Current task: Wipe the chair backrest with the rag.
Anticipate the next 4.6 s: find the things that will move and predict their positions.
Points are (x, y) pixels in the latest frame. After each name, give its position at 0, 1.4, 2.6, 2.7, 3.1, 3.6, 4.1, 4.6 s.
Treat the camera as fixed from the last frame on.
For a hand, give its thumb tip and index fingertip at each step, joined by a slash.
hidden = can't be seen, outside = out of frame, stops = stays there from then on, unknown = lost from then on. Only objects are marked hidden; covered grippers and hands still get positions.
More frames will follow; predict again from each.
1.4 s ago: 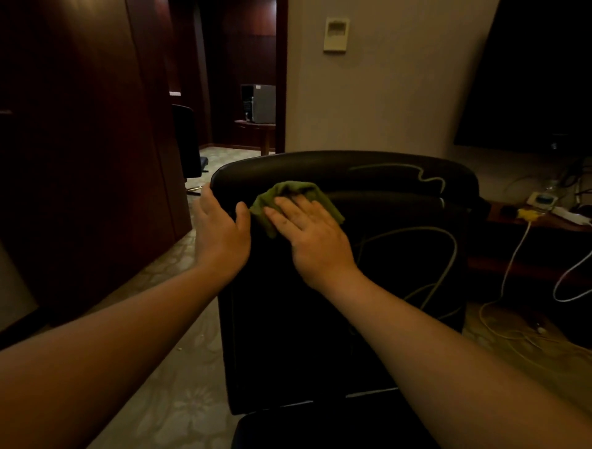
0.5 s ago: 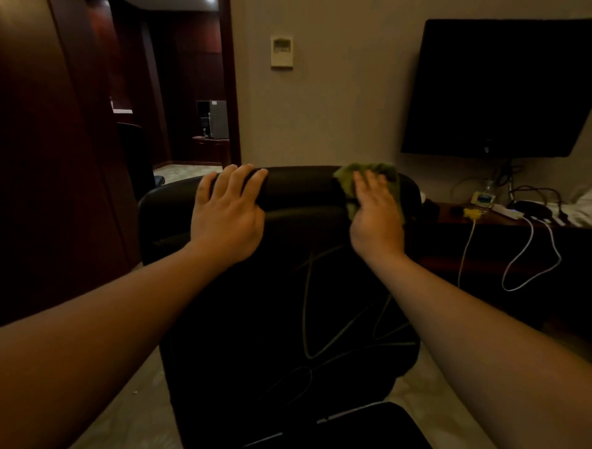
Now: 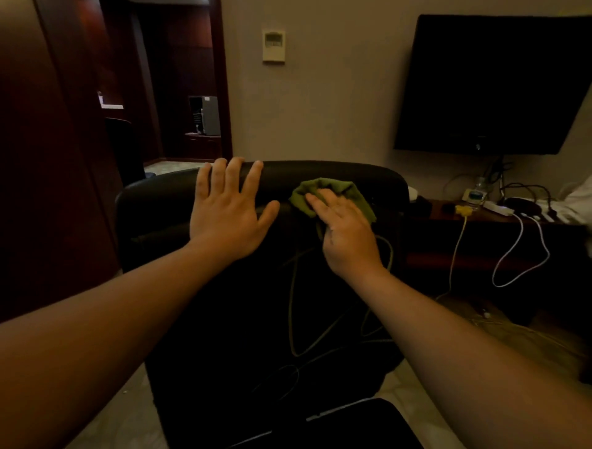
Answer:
green rag: (333, 196) (309, 237) (365, 244) (337, 279) (389, 231) (386, 207) (399, 274) (263, 323)
black leather office chair: (273, 324) (262, 330) (268, 335) (268, 333) (272, 331) (267, 333) (266, 332) (257, 339)
left hand: (276, 201)/(255, 161) (272, 209)/(252, 163) (265, 255)/(276, 216) (277, 262)/(289, 222) (275, 268)/(289, 231) (275, 269)/(287, 230) (272, 270)/(286, 230) (259, 276)/(279, 245)
right hand: (327, 219)/(310, 197) (294, 273)/(274, 247) (354, 271)/(341, 241) (326, 306)/(312, 283) (385, 255)/(379, 223) (380, 230)/(380, 197) (394, 308)/(396, 268) (262, 363)/(239, 341)

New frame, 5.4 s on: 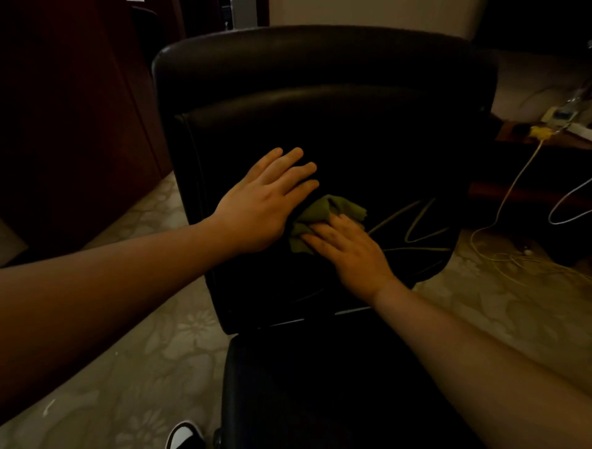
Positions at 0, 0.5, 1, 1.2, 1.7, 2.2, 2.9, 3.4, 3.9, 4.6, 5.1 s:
green rag: (326, 218) (291, 301) (225, 286) (256, 307) (336, 258) (359, 248) (389, 259) (373, 288) (442, 227) (321, 299) (299, 243)
black leather office chair: (324, 241) (330, 242) (324, 245) (321, 243) (331, 244) (335, 244) (331, 252) (333, 259) (340, 256) (328, 254) (323, 258)
left hand: (292, 207)/(313, 177) (293, 204)/(312, 175) (297, 200)/(312, 174) (295, 204)/(315, 177) (298, 205)/(312, 177) (314, 217)/(327, 186) (359, 239)/(373, 202) (356, 242)/(378, 206) (363, 238)/(381, 200) (350, 244)/(375, 206) (241, 252)/(257, 235)
right hand: (326, 245)/(309, 227) (304, 325)/(283, 310) (238, 314)/(230, 305) (273, 327)/(260, 318) (333, 284)/(314, 269) (351, 275)/(336, 257) (397, 282)/(374, 268) (378, 304)/(361, 289) (439, 245)/(433, 226) (315, 293)/(316, 279) (281, 276)/(271, 243)

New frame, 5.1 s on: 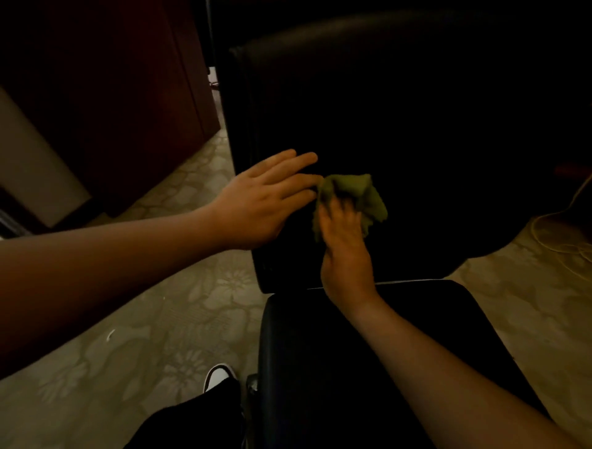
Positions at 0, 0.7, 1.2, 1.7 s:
green rag: (352, 202) (265, 251) (372, 319) (405, 404)
black leather office chair: (379, 218) (363, 214) (371, 224) (381, 247)
left hand: (293, 205)/(309, 189) (295, 198)/(312, 183) (301, 216)/(316, 193) (313, 298)/(323, 258)
right hand: (329, 235)/(322, 199) (269, 273)/(273, 265) (371, 351)/(354, 312) (385, 441)/(371, 392)

